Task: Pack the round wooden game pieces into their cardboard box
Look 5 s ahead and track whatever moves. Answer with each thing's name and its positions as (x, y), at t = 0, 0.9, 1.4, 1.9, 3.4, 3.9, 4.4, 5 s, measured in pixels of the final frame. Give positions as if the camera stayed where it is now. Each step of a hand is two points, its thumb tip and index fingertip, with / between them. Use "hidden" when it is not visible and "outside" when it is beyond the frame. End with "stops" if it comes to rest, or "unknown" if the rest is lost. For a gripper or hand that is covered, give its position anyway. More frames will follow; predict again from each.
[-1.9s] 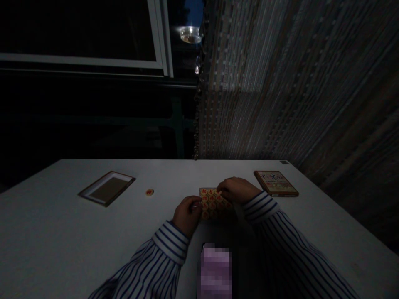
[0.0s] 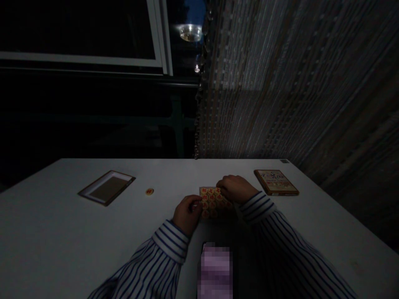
round wooden game piece: (150, 191) (150, 191) (150, 191) hidden (150, 188) (157, 188) (168, 193) (184, 194)
left hand: (201, 203)/(202, 200) (200, 202)/(201, 199) (188, 198)/(189, 198) (155, 192)/(155, 193) (152, 189)/(150, 181) (159, 190)/(156, 182) (170, 195)/(166, 186) (186, 197)/(180, 187)
right hand: (222, 189)/(218, 188) (221, 186)/(218, 186) (212, 189)/(211, 189) (196, 190)/(194, 189) (175, 202)/(173, 200) (178, 195)/(175, 192) (194, 194)/(189, 188) (207, 190)/(203, 190)

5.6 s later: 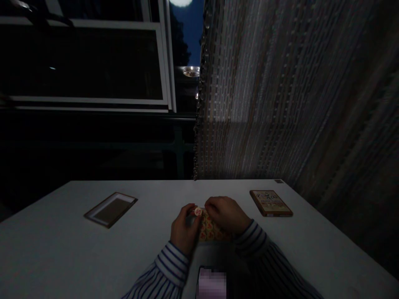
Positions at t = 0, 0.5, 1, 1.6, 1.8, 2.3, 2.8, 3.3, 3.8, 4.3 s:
round wooden game piece: (198, 212) (205, 218) stops
left hand: (199, 214)/(194, 205) (204, 221)/(202, 212) (206, 224)/(202, 213) (207, 222)/(203, 217) (206, 222)/(203, 217) (205, 222)/(204, 217) (206, 221)/(202, 216) (203, 220)/(200, 216) stops
right hand: (208, 207)/(206, 209) (208, 213)/(206, 214) (208, 216)/(205, 216) (207, 215)/(204, 216) (208, 215)/(205, 215) (206, 218)/(205, 216) (205, 217)/(203, 214) (206, 216)/(202, 213) (205, 219)/(202, 214) (205, 220)/(204, 218)

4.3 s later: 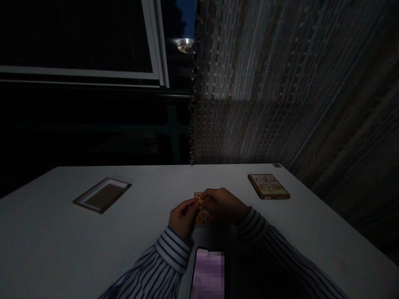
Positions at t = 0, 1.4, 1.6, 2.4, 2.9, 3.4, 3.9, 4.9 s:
round wooden game piece: (201, 202) (199, 202) (199, 202) (211, 190) (218, 188) (220, 189) (220, 192) (221, 194)
right hand: (202, 204)/(201, 202) (200, 205)/(196, 198) (199, 206)/(196, 198) (213, 194)/(209, 187) (219, 191)/(215, 185) (220, 192)/(219, 188) (221, 195)/(219, 191) (223, 196)/(220, 194)

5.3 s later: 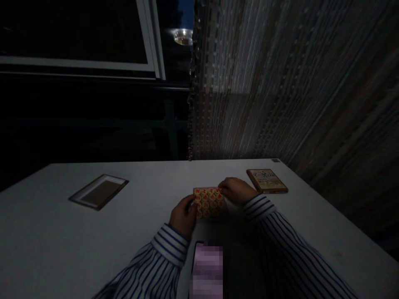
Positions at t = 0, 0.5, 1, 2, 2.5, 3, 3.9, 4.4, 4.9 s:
box tray filled with round pieces: (209, 203) (209, 203) (209, 203) (209, 203) (209, 203) (209, 203) (209, 203) (209, 203) (212, 211)
right hand: (222, 190)/(219, 189) (221, 190)/(218, 189) (221, 190)/(219, 189) (225, 195)/(223, 194) (225, 196)/(222, 195) (226, 201)/(218, 199) (226, 203)/(217, 200) (227, 194)/(222, 186) (228, 221)/(222, 197)

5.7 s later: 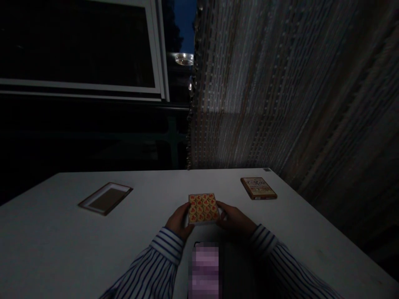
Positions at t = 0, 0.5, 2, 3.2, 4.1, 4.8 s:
printed cardboard box lid: (106, 199) (106, 199) (103, 198) (107, 197) (109, 190) (116, 187)
left hand: (190, 225)/(191, 203) (191, 225)/(191, 204) (92, 209)/(89, 205) (105, 213)/(105, 206) (95, 207)/(95, 199) (92, 207)/(94, 195)
right hand: (220, 222)/(212, 202) (220, 222)/(213, 202) (149, 187)/(148, 192) (127, 188)/(126, 191) (131, 185)/(128, 185) (135, 185)/(130, 182)

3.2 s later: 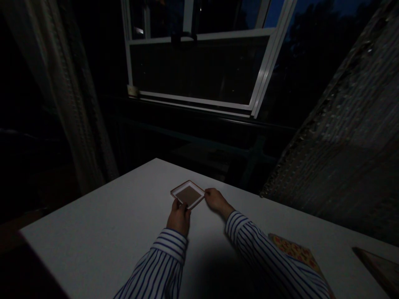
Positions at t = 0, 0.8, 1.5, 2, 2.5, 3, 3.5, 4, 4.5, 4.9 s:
printed cardboard box lid: (188, 194) (196, 191) (219, 197) (245, 208) (287, 230) (316, 244) (323, 259) (315, 264) (314, 268) (313, 269)
left hand: (187, 211)/(187, 203) (190, 204)/(188, 196) (203, 210)/(202, 197) (225, 220)/(221, 200) (255, 231)/(253, 212) (276, 237)/(274, 219) (287, 243)/(282, 222) (290, 253)/(276, 230) (290, 265)/(275, 243) (294, 270)/(278, 244)
right hand: (206, 194)/(203, 196) (215, 194)/(210, 193) (240, 204)/(232, 197) (273, 219)/(261, 206) (325, 247)/(308, 227) (358, 270)/(340, 242) (358, 292)/(339, 262) (354, 298)/(333, 270) outside/(333, 277) outside/(335, 279)

